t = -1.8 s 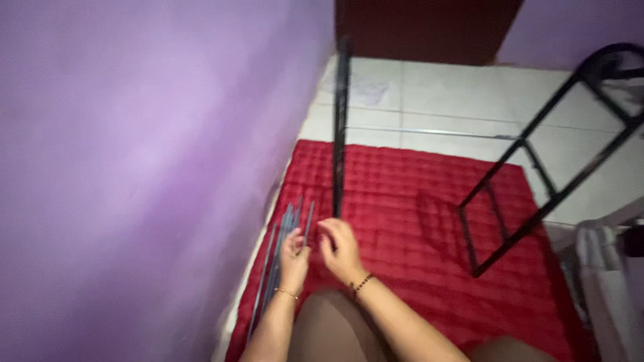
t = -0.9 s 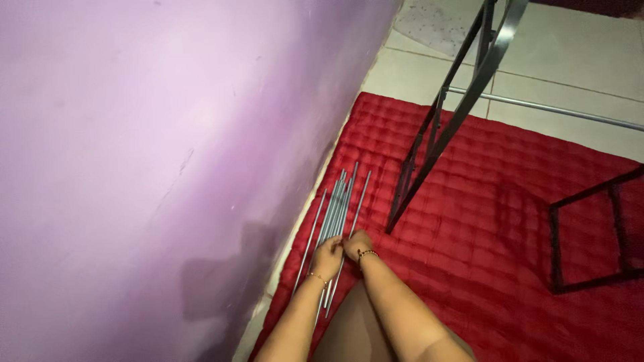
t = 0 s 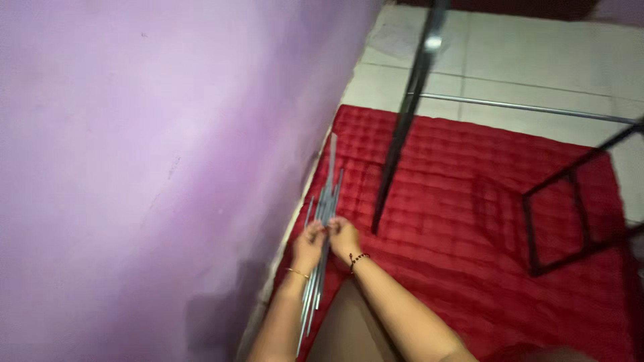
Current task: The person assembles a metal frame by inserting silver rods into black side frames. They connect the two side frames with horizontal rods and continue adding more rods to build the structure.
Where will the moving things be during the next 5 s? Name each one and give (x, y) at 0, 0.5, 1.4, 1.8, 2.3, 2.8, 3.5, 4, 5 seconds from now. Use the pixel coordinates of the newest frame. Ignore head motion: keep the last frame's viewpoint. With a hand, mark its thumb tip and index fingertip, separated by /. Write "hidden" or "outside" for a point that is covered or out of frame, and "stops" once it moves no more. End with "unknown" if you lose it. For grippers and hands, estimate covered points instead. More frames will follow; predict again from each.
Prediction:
black side frame: (411, 106) (411, 106) (411, 106) (390, 120) (379, 124) (375, 125) (364, 129) (344, 134) (330, 129)
silver rod: (326, 221) (369, 218) (491, 248) (473, 247) (470, 246) (455, 250) (466, 230) (467, 195) (460, 195)
left hand: (322, 231)/(320, 220) (369, 224)/(367, 213) (372, 243)/(366, 230) (371, 243)/(367, 235) (370, 233)/(365, 235) (363, 234)/(363, 235) (397, 239)/(389, 240) (381, 174)/(372, 171) (377, 176)/(374, 169)
right hand: (331, 224)/(330, 223) (384, 234)/(382, 224) (460, 244)/(458, 233) (436, 243)/(436, 239) (440, 242)/(437, 237) (434, 246)/(433, 241) (435, 223)/(434, 220) (437, 181)/(431, 176) (434, 184)/(427, 178)

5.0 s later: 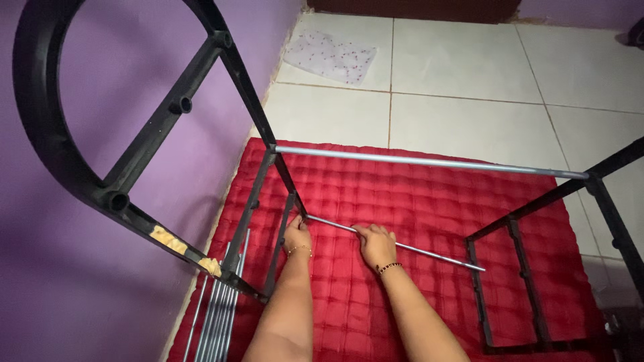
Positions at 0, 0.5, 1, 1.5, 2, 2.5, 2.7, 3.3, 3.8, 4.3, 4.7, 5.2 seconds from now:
black side frame: (223, 186) (225, 186) (214, 188) (212, 189) (218, 189) (211, 192) (220, 198) (227, 200) stops
black side frame: (604, 246) (604, 246) (604, 246) (604, 246) (604, 246) (604, 246) (604, 246) (604, 246) (605, 244) (613, 266) (622, 277) (628, 283)
silver rod: (394, 243) (397, 242) (399, 234) (400, 235) (398, 236) (394, 233) (391, 241) (386, 224) (374, 226) (381, 231) stops
left hand: (303, 222)/(300, 214) (304, 224)/(301, 217) (304, 226)/(301, 219) (304, 226)/(302, 219) (304, 227)/(302, 219) (302, 228)/(298, 221) (301, 229)/(294, 224) (434, 254)/(441, 238) (442, 249)/(448, 233) (454, 254)/(455, 244) (450, 253)/(453, 250) (448, 252)/(454, 251)
right hand: (363, 236)/(355, 228) (361, 235)/(356, 228) (361, 228)/(355, 225) (351, 228)/(354, 227) (351, 225)/(351, 227) (348, 223)/(350, 224) (350, 238)/(352, 228) (480, 349)/(478, 346) (459, 261)/(467, 250) (461, 272)/(467, 265) (456, 267)/(469, 266) (467, 270)/(471, 261)

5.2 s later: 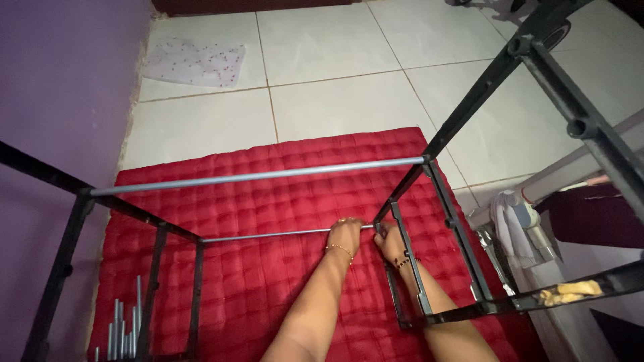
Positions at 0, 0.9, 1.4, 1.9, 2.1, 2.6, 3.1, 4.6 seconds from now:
black side frame: (60, 271) (60, 271) (60, 271) (44, 272) (54, 290) (55, 287) stops
black side frame: (458, 221) (464, 231) (465, 225) (461, 226) (467, 216) (469, 218) (472, 221) (471, 202)
silver rod: (260, 176) (260, 176) (260, 176) (244, 175) (245, 185) (244, 182) (243, 185) (243, 174)

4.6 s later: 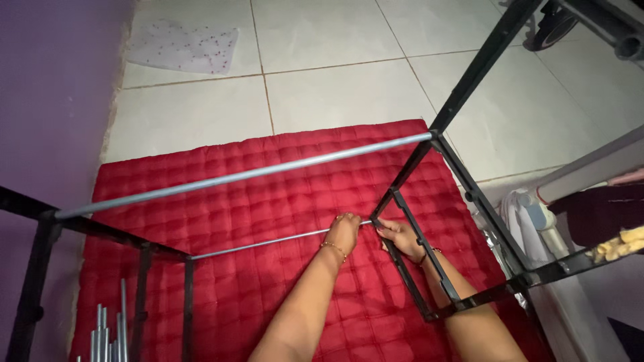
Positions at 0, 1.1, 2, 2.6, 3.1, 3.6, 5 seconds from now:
black side frame: (30, 297) (29, 309) (31, 306) (10, 312) (37, 211) (101, 164) (130, 207)
black side frame: (481, 201) (476, 203) (465, 207) (466, 226) (434, 152) (390, 143) (364, 175)
silver rod: (248, 175) (245, 180) (244, 180) (236, 190) (235, 111) (257, 108) (270, 181)
silver rod: (282, 239) (281, 239) (280, 239) (279, 240) (276, 244) (276, 273) (267, 298)
left hand: (354, 223)/(358, 222) (355, 222)/(357, 223) (354, 221)/(353, 222) (355, 225)/(359, 226) (360, 235)/(359, 236) (358, 269)/(357, 271) (361, 285)/(357, 287)
right hand: (379, 229)/(371, 219) (375, 233)/(369, 220) (374, 232)/(370, 219) (373, 233)/(367, 218) (377, 241)/(369, 228) (377, 262)/(376, 270) (385, 264)/(381, 284)

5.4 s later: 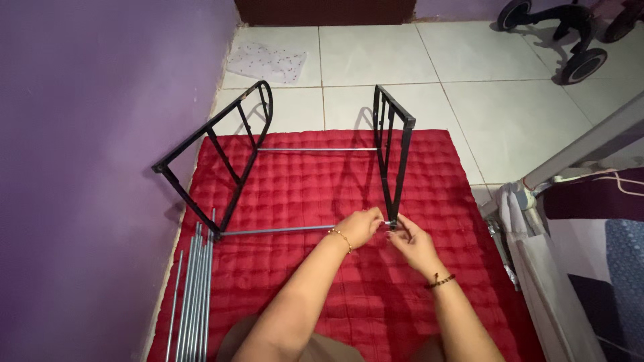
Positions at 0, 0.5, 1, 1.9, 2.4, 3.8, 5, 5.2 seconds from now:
black side frame: (219, 153) (226, 151) (227, 150) (223, 146) (222, 161) (242, 169) stops
black side frame: (390, 149) (396, 145) (401, 142) (389, 145) (387, 155) (397, 159) stops
silver rod: (305, 229) (313, 224) (317, 225) (307, 227) (310, 243) (326, 255) stops
silver rod: (174, 307) (174, 307) (174, 307) (174, 307) (174, 307) (180, 341) (161, 359) (215, 321)
left hand: (380, 220)/(378, 218) (386, 220)/(387, 217) (395, 217)/(397, 215) (392, 226)/(389, 223) (384, 240)/(385, 235) (193, 322)/(195, 316) (216, 296)/(218, 283) (221, 301)/(223, 291)
right hand: (393, 235)/(394, 214) (405, 223)/(401, 210) (414, 221)/(409, 210) (400, 227)/(398, 214) (393, 229)/(396, 222) (212, 301)/(212, 295) (230, 291)/(216, 283) (275, 258)/(265, 252)

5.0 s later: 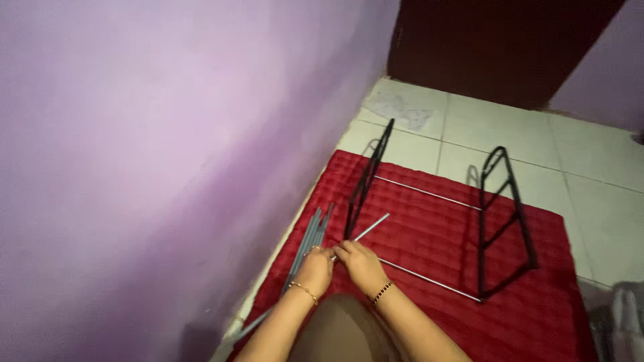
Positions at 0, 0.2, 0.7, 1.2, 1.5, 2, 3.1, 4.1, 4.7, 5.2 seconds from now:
silver rod: (322, 265) (359, 259) (420, 252) (450, 249) (440, 249) (437, 251) (430, 251) (437, 253) (432, 241) (427, 247)
left hand: (331, 260)/(333, 252) (333, 265)/(334, 259) (368, 252)/(370, 245) (335, 237)/(335, 222) (339, 233)/(339, 231) (338, 233)/(339, 230) (336, 238)/(339, 234) (351, 253)/(340, 253) (466, 280)/(473, 259) (447, 279)/(447, 265)
right hand: (345, 259)/(336, 249) (383, 251)/(376, 243) (395, 260)/(382, 247) (406, 250)/(404, 242) (399, 251)/(398, 245) (397, 253)/(396, 246) (391, 248)/(392, 251) (407, 263)/(408, 255) (505, 290)/(515, 282) (498, 287)/(494, 281)

